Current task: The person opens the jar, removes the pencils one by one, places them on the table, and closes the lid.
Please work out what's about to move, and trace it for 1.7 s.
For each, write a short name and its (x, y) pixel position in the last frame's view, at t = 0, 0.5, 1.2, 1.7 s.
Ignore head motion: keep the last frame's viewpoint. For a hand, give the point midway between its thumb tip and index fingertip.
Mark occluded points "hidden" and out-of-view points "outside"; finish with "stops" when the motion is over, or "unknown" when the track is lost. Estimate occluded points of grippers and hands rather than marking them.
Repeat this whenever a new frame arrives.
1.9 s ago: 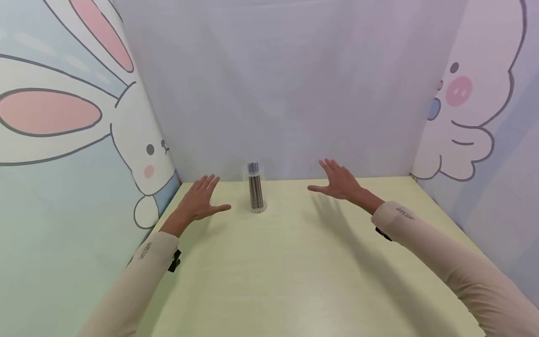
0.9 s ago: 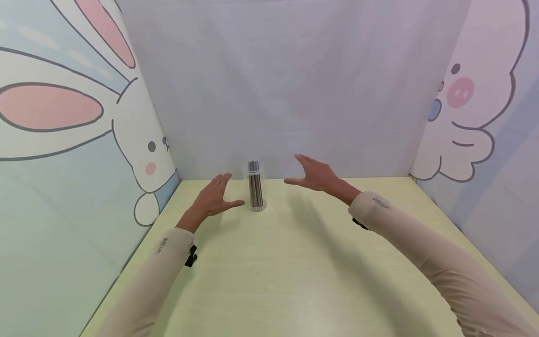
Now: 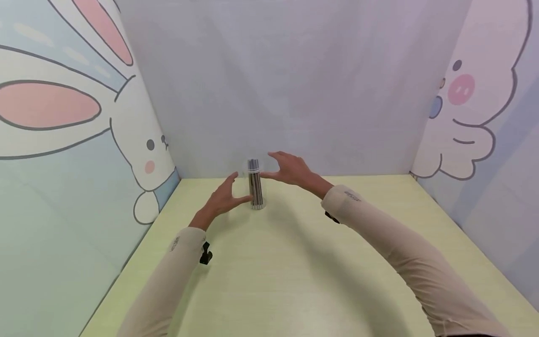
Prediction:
left hand: (243, 185) (248, 184) (254, 181) (254, 181)
right hand: (264, 165) (255, 164) stops

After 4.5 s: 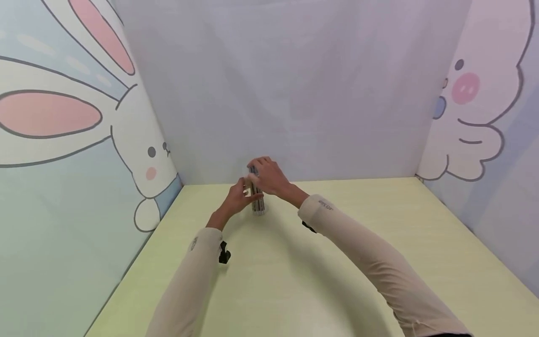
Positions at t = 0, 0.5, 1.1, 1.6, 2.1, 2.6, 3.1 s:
right hand: (248, 170) (247, 172) (249, 171) (250, 170) (249, 170) (248, 167) (259, 163)

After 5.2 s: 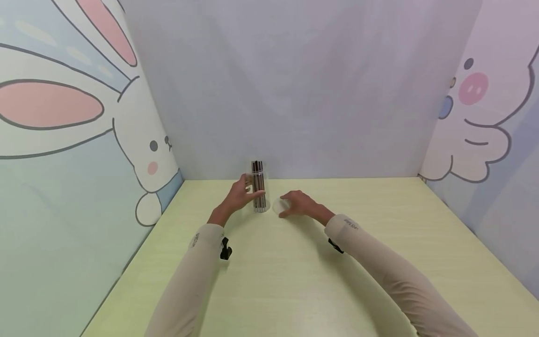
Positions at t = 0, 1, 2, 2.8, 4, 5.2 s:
right hand: (281, 209) (278, 196) (273, 172) (264, 158) (251, 166) (253, 153)

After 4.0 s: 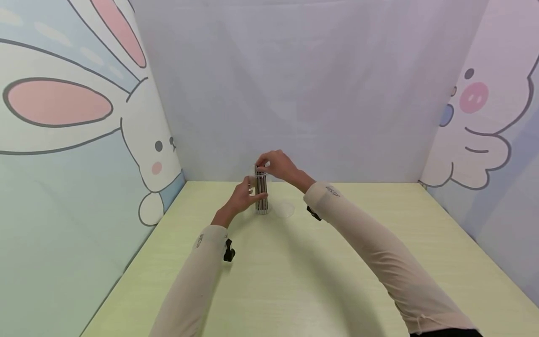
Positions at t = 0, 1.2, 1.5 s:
black striped pencil: (260, 189) (262, 179) (263, 174)
right hand: (256, 168) (258, 155) (259, 148)

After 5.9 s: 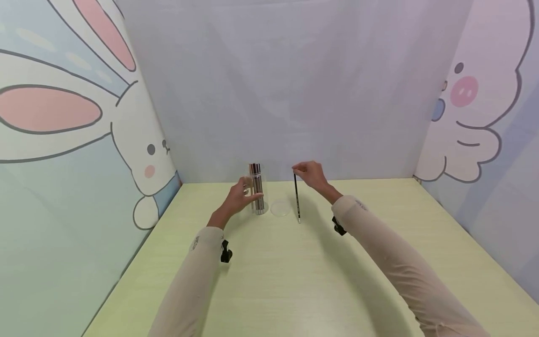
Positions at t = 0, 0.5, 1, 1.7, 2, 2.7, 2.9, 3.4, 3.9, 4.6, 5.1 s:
black striped pencil: (297, 197) (296, 208) (294, 213) stops
right hand: (294, 170) (294, 182) (291, 192) (290, 196) (290, 197) (290, 198) (289, 198) (291, 193) (288, 178) (276, 165) (266, 162)

